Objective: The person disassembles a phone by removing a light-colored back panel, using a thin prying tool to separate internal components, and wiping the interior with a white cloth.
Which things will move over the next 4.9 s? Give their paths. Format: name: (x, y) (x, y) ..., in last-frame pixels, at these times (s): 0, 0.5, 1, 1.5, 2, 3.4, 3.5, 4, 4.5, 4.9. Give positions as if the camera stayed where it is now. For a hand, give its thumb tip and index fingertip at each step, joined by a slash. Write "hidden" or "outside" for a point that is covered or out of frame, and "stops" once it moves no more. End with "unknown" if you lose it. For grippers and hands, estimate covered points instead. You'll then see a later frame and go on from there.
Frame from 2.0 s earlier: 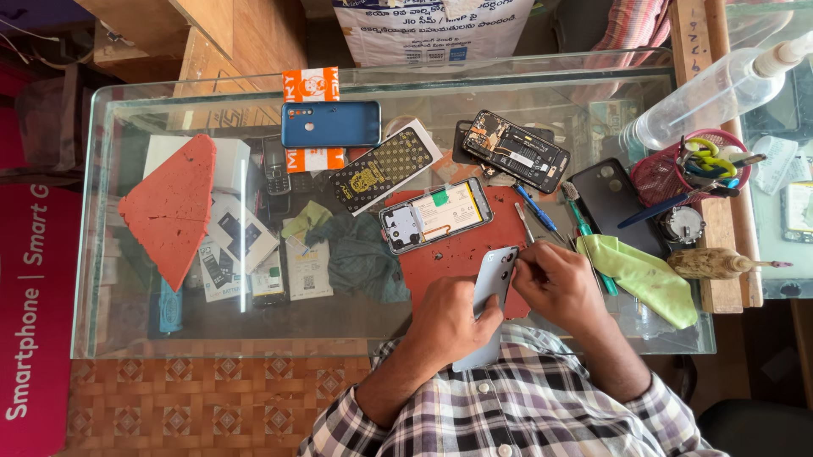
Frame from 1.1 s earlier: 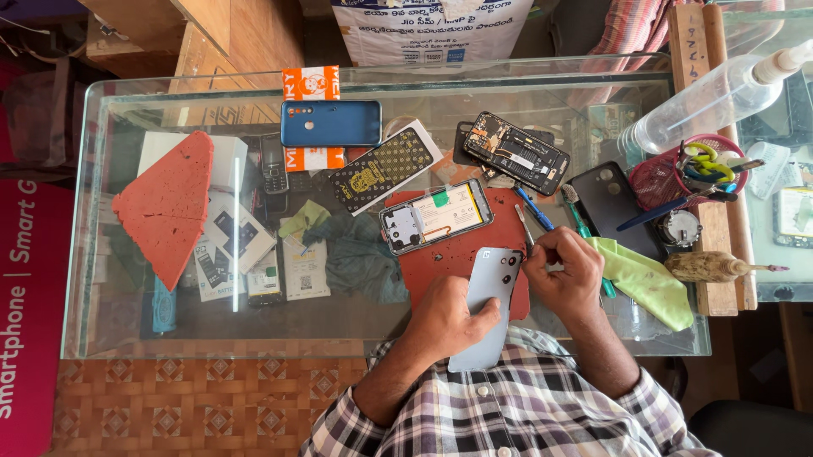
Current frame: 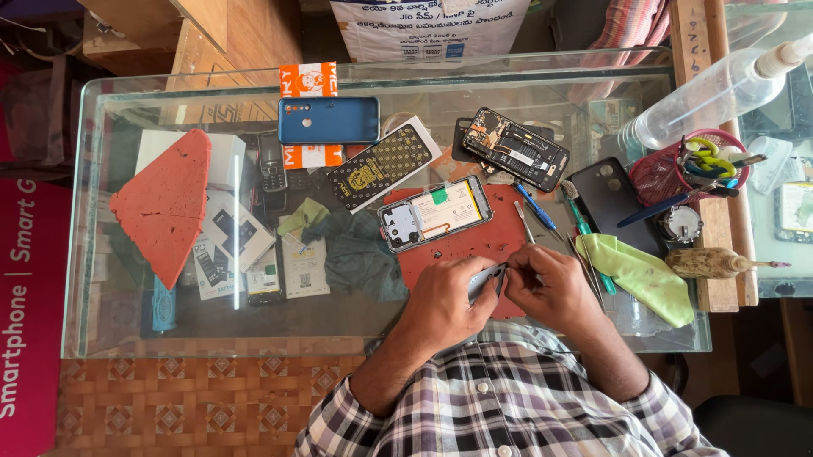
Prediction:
light blue phone back panel: (480, 287) (481, 287) (484, 286) (480, 287) (485, 292) (443, 325) (445, 325) (446, 329) stops
left hand: (495, 281)/(495, 269) (494, 285)/(494, 274) (495, 289)/(493, 275) (492, 288)/(491, 277) (497, 299)/(493, 289) (477, 294)/(481, 282) (481, 294)/(484, 277) (485, 296)/(470, 287) (478, 301)/(480, 287) (482, 305)/(485, 285)
right hand: (511, 275)/(516, 268) (513, 276)/(515, 273) (513, 280)/(515, 275) (512, 285)/(513, 279) (509, 290)/(514, 288) (518, 286)/(508, 285) (509, 292)/(509, 286) (505, 287)/(501, 282) (507, 297)/(506, 294) (511, 296)/(508, 296)

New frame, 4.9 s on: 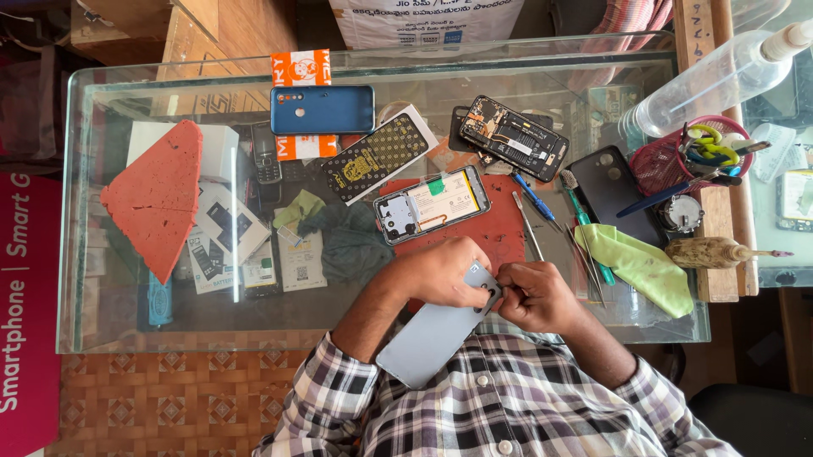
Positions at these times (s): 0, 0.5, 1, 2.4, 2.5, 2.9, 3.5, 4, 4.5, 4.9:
light blue phone back panel: (440, 326) (447, 308) (448, 310) (459, 260) (453, 260) (465, 302) (417, 276) (430, 307) (435, 309) (441, 305)
left hand: (480, 300)/(484, 280) (474, 285)/(500, 256) (480, 287)/(503, 260) (369, 314)/(449, 232) (477, 322)/(445, 238) (480, 302)/(475, 245) (459, 289)/(439, 230) (476, 298)/(452, 248) (473, 299)/(450, 252) (474, 294)/(459, 248)
right hand: (510, 290)/(507, 290) (512, 277)/(514, 275) (518, 285)/(513, 276) (529, 278)/(530, 284) (522, 287)/(520, 295) (519, 313)/(522, 316) (529, 284)/(519, 276) (499, 310)/(506, 310) (505, 308)/(498, 309) (503, 305)/(507, 303)

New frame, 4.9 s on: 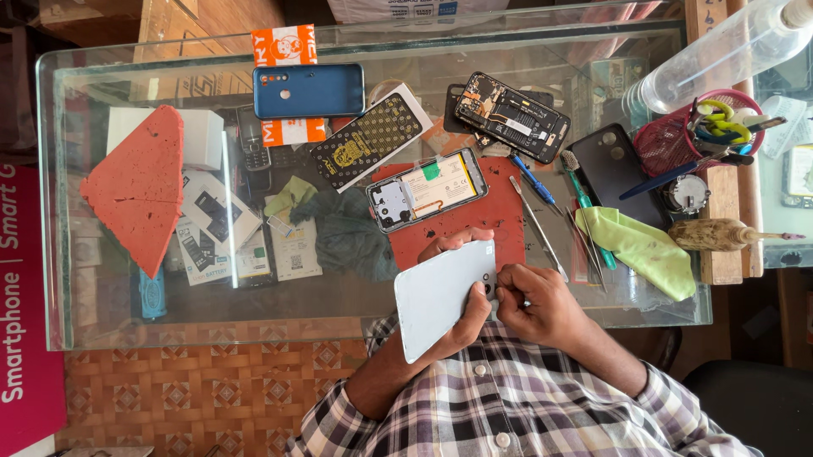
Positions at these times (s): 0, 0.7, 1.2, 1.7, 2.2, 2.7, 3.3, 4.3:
light blue phone back panel: (442, 296) (439, 284) (438, 283) (445, 290) (447, 292) (449, 292) (460, 309) (457, 313)
left hand: (476, 285)/(460, 238) (475, 278)/(462, 231) (479, 277)/(455, 228) (481, 279)/(459, 233) (480, 280)/(476, 260) (485, 282)/(467, 237) (494, 285)/(476, 247) (493, 287)/(477, 254)

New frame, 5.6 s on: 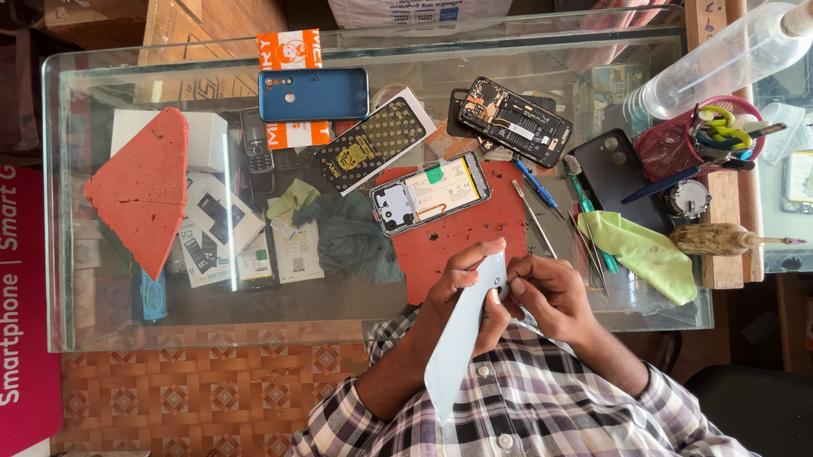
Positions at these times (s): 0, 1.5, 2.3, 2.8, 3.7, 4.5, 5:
light blue phone back panel: (462, 328) (422, 291) (428, 301) (435, 300) (438, 311) (424, 293) (440, 293)
left hand: (500, 292)/(477, 264) (474, 287)/(446, 239) (473, 298)/(447, 246) (481, 302)/(455, 249) (487, 311)/(455, 258) (494, 324)/(441, 246) (501, 290)/(442, 237)
right hand: (518, 283)/(514, 289) (545, 275)/(547, 286) (508, 283)/(504, 283) (517, 283)/(518, 291) (507, 278)/(511, 279) (560, 249)/(553, 265) (514, 259)/(502, 266)

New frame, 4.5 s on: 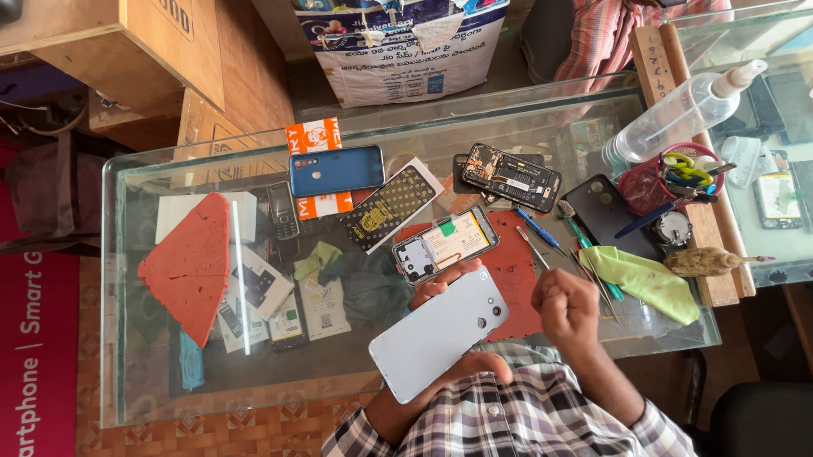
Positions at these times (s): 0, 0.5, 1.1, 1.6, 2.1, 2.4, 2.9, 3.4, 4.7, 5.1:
light blue phone back panel: (438, 333) (452, 333) (462, 339) (471, 340) (473, 341) (476, 342) (475, 341) (479, 342) stops
left hand: (502, 357)/(449, 290) (506, 326)/(449, 283) (472, 321)/(477, 324) (474, 319)/(471, 325) (479, 321)/(468, 334) (480, 321)/(471, 334) (478, 320)/(475, 332) (487, 323)/(465, 342) (492, 326)/(476, 341) (490, 325)/(474, 340)
right hand: (554, 286)/(549, 301) (514, 298)/(504, 305) (502, 307)/(499, 315) (501, 310)/(511, 314) (504, 307)/(507, 315) (506, 311)/(515, 316) (506, 305)/(503, 314) (510, 300)/(514, 311) stops

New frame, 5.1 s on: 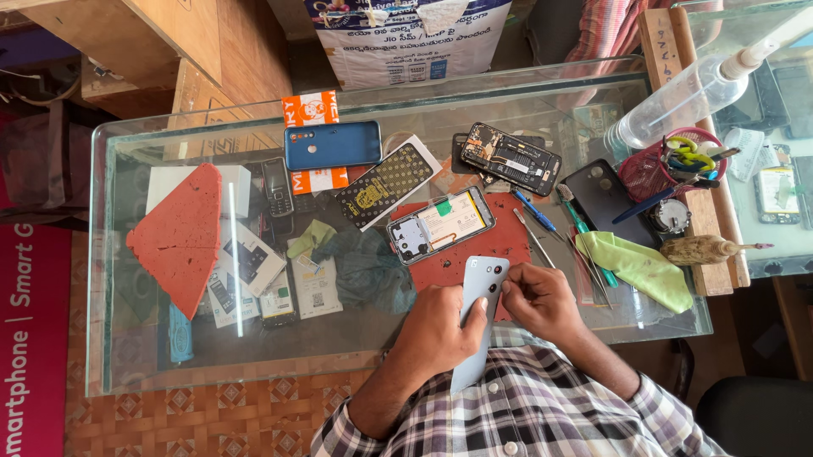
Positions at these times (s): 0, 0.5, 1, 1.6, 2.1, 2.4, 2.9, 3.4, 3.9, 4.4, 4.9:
light blue phone back panel: (478, 322) (474, 317) (467, 303) (479, 305) (481, 303) (481, 300) (478, 300) (470, 287) stops
left hand: (486, 302)/(468, 317) (482, 296)/(469, 309) (467, 288)/(465, 299) (480, 288)/(478, 296) (483, 286)/(479, 297) (482, 283)/(479, 292) (480, 283)/(472, 295) (474, 276)/(473, 284) stops
right hand: (507, 284)/(510, 291) (521, 273)/(515, 281) (529, 271)/(525, 295) (501, 263)/(498, 265) (502, 262)/(502, 263) (500, 262)/(500, 263) (507, 256)/(505, 261) (498, 271)/(493, 268) stops

